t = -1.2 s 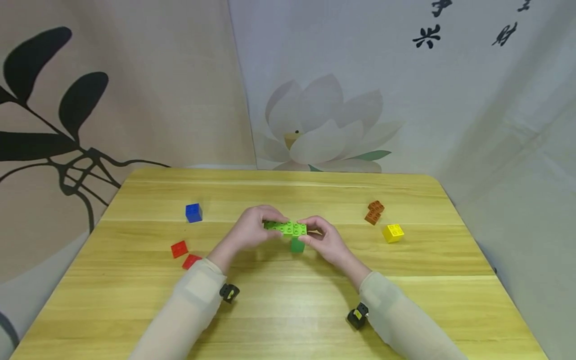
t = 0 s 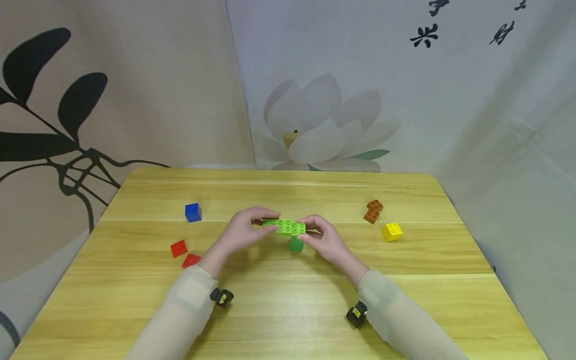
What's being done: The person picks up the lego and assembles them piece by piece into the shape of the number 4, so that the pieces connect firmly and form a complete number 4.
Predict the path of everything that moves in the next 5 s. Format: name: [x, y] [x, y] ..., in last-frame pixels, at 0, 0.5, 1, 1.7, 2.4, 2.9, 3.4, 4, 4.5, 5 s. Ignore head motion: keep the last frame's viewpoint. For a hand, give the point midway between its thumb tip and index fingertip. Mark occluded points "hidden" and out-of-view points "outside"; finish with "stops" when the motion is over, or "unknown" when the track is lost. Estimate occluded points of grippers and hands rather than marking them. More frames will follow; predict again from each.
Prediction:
red square lego plate: [179, 248] [179, 248] [179, 248] [179, 248] [179, 248] [179, 249] [178, 248] [178, 241] [205, 240] [240, 242]
left hand: [273, 222] [253, 226] [215, 229] [179, 236] [178, 248] [178, 249] [178, 248] [176, 243] [203, 241] [237, 242]

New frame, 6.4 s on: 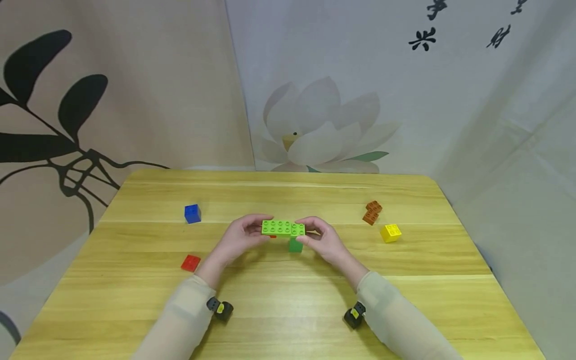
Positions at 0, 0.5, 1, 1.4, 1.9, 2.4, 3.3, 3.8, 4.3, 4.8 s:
left hand: [265, 228] [268, 227] [268, 228] [268, 228] [268, 227] [268, 227] [264, 226] [237, 234] [206, 237] [197, 246]

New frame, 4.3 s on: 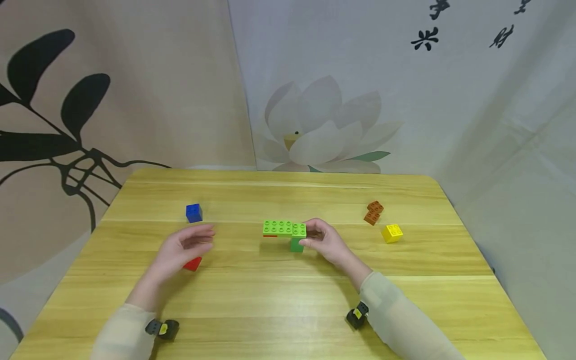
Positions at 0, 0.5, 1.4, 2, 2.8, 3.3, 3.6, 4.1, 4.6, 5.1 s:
red square lego plate: [193, 264] [193, 264] [193, 264] [191, 263] [192, 263] [196, 260] [202, 255] [221, 240] [245, 224] [278, 222]
left hand: [207, 236] [198, 245] [193, 259] [191, 262] [192, 263] [194, 259] [199, 254] [218, 241] [243, 224] [276, 223]

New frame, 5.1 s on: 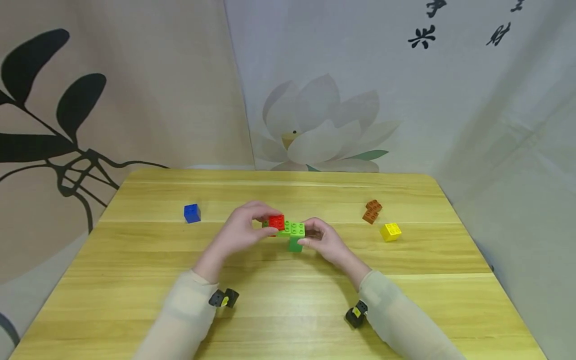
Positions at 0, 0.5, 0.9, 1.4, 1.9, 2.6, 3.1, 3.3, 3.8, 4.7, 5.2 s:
red square lego plate: [276, 222] [295, 223] [298, 225] stops
left hand: [275, 223] [293, 224] [295, 225] [295, 227] [296, 228] [295, 229] [295, 229] [294, 229] [294, 230] [295, 230] [291, 224]

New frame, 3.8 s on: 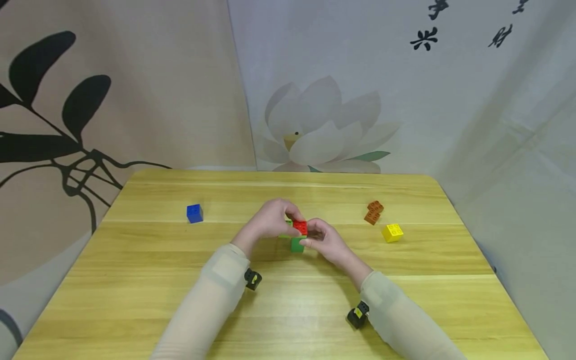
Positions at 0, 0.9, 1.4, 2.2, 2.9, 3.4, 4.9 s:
left hand: [296, 230] [297, 230] [294, 224] [263, 211] [216, 202] [196, 202] [191, 213]

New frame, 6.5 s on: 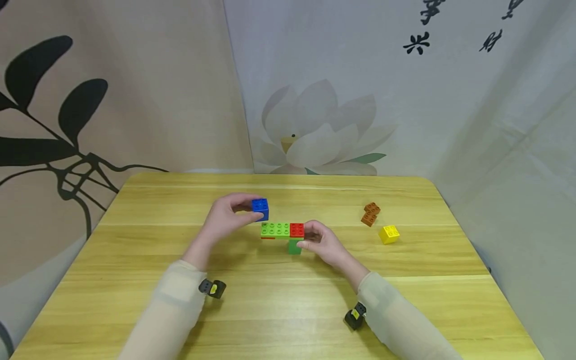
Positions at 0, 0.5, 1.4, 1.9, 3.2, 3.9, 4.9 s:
blue lego brick: [260, 209] [285, 211] [299, 220] stops
left hand: [257, 206] [282, 209] [296, 219] [295, 222] stops

